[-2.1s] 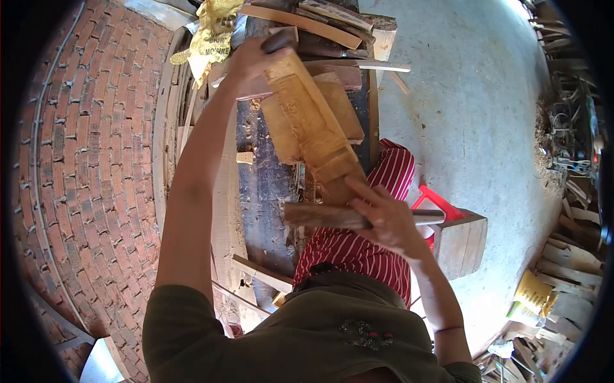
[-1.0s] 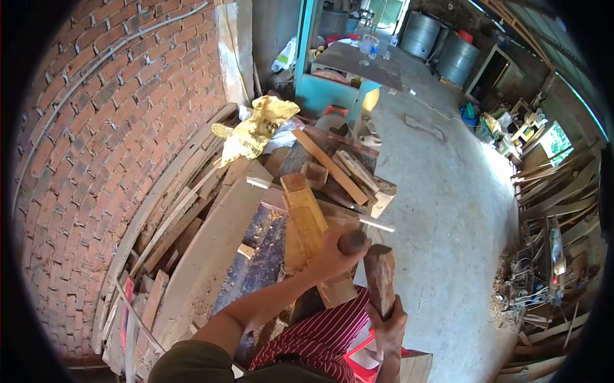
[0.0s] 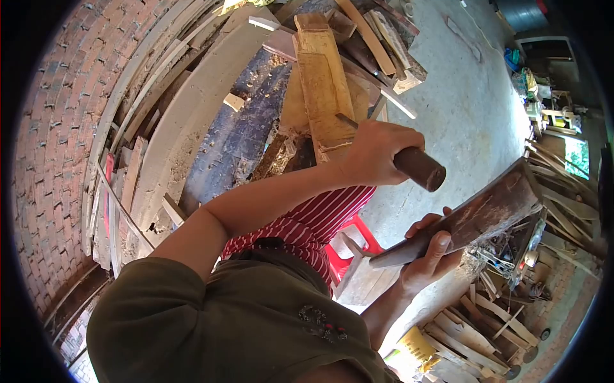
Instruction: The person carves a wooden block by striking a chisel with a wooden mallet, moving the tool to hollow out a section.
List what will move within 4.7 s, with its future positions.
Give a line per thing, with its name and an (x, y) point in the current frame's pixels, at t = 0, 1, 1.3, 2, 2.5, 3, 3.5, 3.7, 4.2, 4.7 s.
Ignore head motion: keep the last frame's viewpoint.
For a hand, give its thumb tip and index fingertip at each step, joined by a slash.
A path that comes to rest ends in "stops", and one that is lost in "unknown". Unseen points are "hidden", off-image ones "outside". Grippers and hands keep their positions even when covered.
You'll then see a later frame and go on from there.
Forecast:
chisel with dark wooden handle: (395, 153) (398, 100) (394, 145) (400, 122) (392, 143) (388, 101) (387, 151) (387, 147) (388, 140) (384, 140)
wooden club mallet: (465, 220) (453, 212) (486, 231) (451, 202) (462, 208) (447, 205) (453, 203) (446, 200) (462, 215) (451, 197)
left hand: (415, 171)/(415, 156) (427, 112)/(421, 97) (412, 159)/(414, 147) (430, 137)/(423, 123) (412, 159)/(413, 146) (419, 121)/(412, 105) (404, 168)/(405, 154) (406, 163)/(405, 148) (412, 156)/(407, 138) (406, 162)/(404, 144)
right hand: (452, 234)/(448, 207) (441, 220)/(442, 206) (460, 229)/(464, 210) (435, 211)/(437, 200) (434, 219)/(446, 202) (432, 212)/(432, 199) (430, 212)/(440, 199) (425, 216)/(436, 203) (439, 229)/(441, 205) (428, 209)/(431, 195)

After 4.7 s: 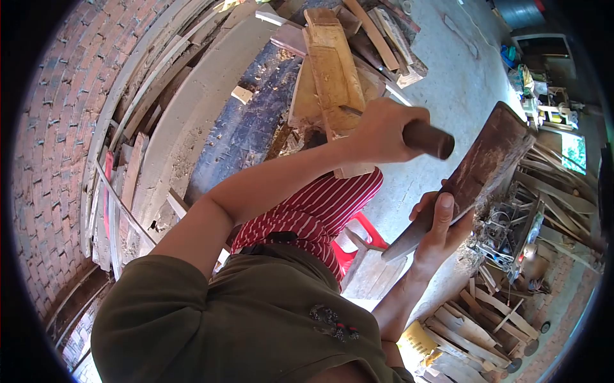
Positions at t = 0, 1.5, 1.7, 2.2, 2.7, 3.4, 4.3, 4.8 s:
chisel with dark wooden handle: (401, 130) (399, 141) (395, 138) (399, 109) (394, 127) (384, 107) (386, 138) (391, 145)
wooden club mallet: (467, 182) (493, 208) (480, 189) (462, 189) (479, 190) (478, 199) (453, 182) (452, 189)
left hand: (422, 151)/(421, 134) (417, 158)/(415, 141) (412, 156)/(411, 140) (427, 123)/(420, 104) (417, 146)/(411, 127) (413, 123)/(405, 105) (406, 155)/(408, 138) (408, 161)/(408, 145)
right hand: (449, 192)/(448, 181) (463, 211)/(471, 186) (446, 200)/(458, 188) (441, 198)/(446, 188) (438, 198)/(451, 184) (461, 213)/(452, 191) (429, 197)/(438, 187) (428, 198)/(432, 187)

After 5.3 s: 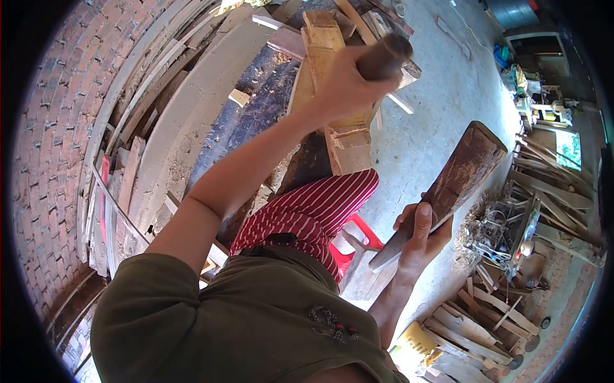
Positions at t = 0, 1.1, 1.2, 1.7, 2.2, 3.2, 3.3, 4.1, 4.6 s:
chisel with dark wooden handle: (366, 71) (396, 128) (390, 129) (380, 138) (384, 121) (388, 130) (391, 119) (395, 125) (410, 130)
wooden club mallet: (444, 194) (443, 199) (444, 200) (439, 180) (443, 187) (449, 167) (447, 171) (478, 195) (458, 187)
left hand: (398, 82)/(387, 76) (422, 149)/(415, 130) (416, 149)/(409, 131) (405, 154)/(400, 139) (412, 141)/(403, 124) (415, 150)/(408, 134) (417, 134)/(410, 118) (418, 145)/(413, 126) (437, 150)/(429, 132)
right hand: (428, 201)/(426, 194) (423, 206)/(426, 197) (425, 206)/(425, 199) (403, 195)/(430, 186) (421, 193)/(426, 184) (418, 179)/(432, 171) (420, 181)/(431, 173) (445, 194)/(451, 182) (443, 189)/(438, 184)

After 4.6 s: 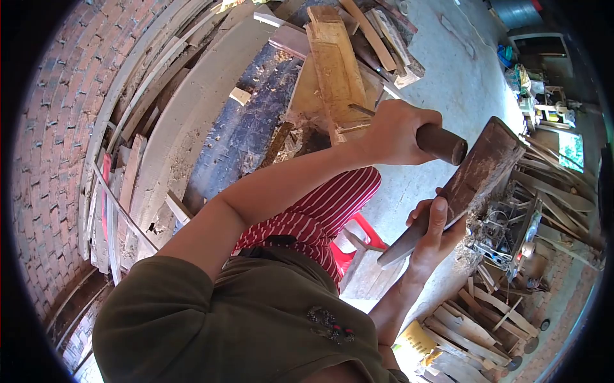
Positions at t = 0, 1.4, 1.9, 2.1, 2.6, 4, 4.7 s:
wooden club mallet: (460, 191) (479, 195) (488, 215) (455, 186) (497, 220) (456, 184) (457, 175)
left hand: (441, 153)/(432, 135) (430, 156)/(427, 140) (418, 151)/(418, 136) (419, 152)/(417, 137) (438, 147)/(429, 129) (425, 158)/(426, 145) (426, 149)/(422, 134)
right hand: (445, 194)/(441, 187) (453, 204)/(454, 194) (458, 213)/(460, 197) (425, 196)/(443, 188) (482, 219)/(477, 198) (434, 190)/(440, 187) (431, 180)/(446, 174)

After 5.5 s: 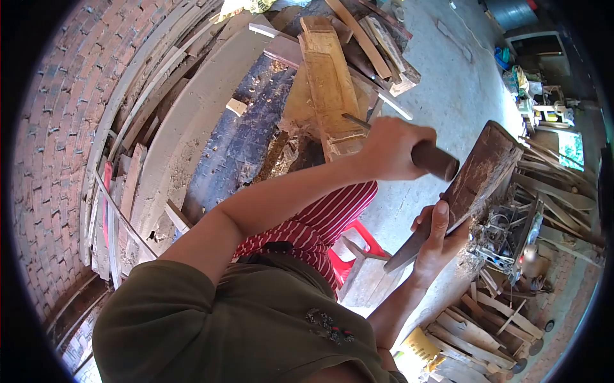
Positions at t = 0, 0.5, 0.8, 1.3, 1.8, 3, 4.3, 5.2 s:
chisel with dark wooden handle: (407, 147) (393, 141) (393, 148) (399, 137) (390, 133) (398, 141) (394, 134) (386, 137)
wooden club mallet: (462, 194) (449, 180) (446, 184) (464, 204) (468, 196) (481, 219) (463, 209) (439, 189)
left hand: (427, 165)/(424, 150) (417, 159)/(414, 144) (414, 165)/(410, 152) (426, 156)/(416, 138) (415, 156)/(409, 139) (420, 160)/(416, 143) (423, 154)/(415, 136) (413, 151)/(407, 137)
right hand: (444, 200)/(444, 194) (424, 192)/(442, 183) (417, 194)/(438, 185) (446, 209)/(444, 196) (433, 201)/(440, 188) (469, 224)/(455, 198) (452, 214)/(445, 199) (418, 192)/(425, 187)

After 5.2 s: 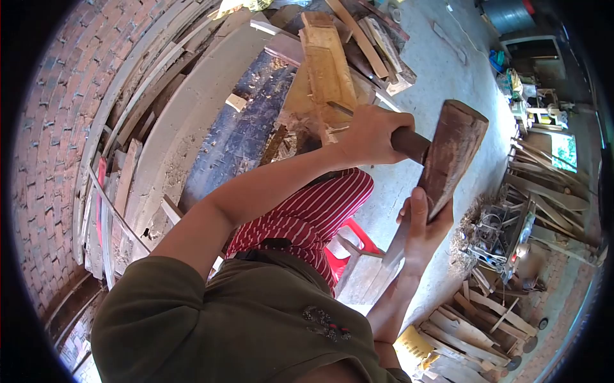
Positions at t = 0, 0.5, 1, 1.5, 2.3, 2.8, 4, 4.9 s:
chisel with dark wooden handle: (388, 133) (400, 119) (391, 132) (370, 82) (364, 48) (392, 76) (397, 128) (403, 93)
wooden club mallet: (438, 182) (437, 200) (474, 190) (429, 198) (410, 183) (466, 187) (451, 167) (466, 168)
left hand: (413, 147)/(407, 133) (432, 136)/(419, 120) (414, 150)/(408, 137) (408, 83)/(393, 79) (399, 46)/(389, 49) (425, 78)/(417, 66) (422, 136)/(417, 125) (434, 93)/(424, 80)
right hand: (420, 184)/(425, 181) (428, 199)/(427, 196) (442, 186)/(443, 179) (416, 197)/(419, 194) (397, 180)/(400, 183) (455, 186)/(454, 177) (425, 174)/(441, 166) (451, 173)/(448, 167)

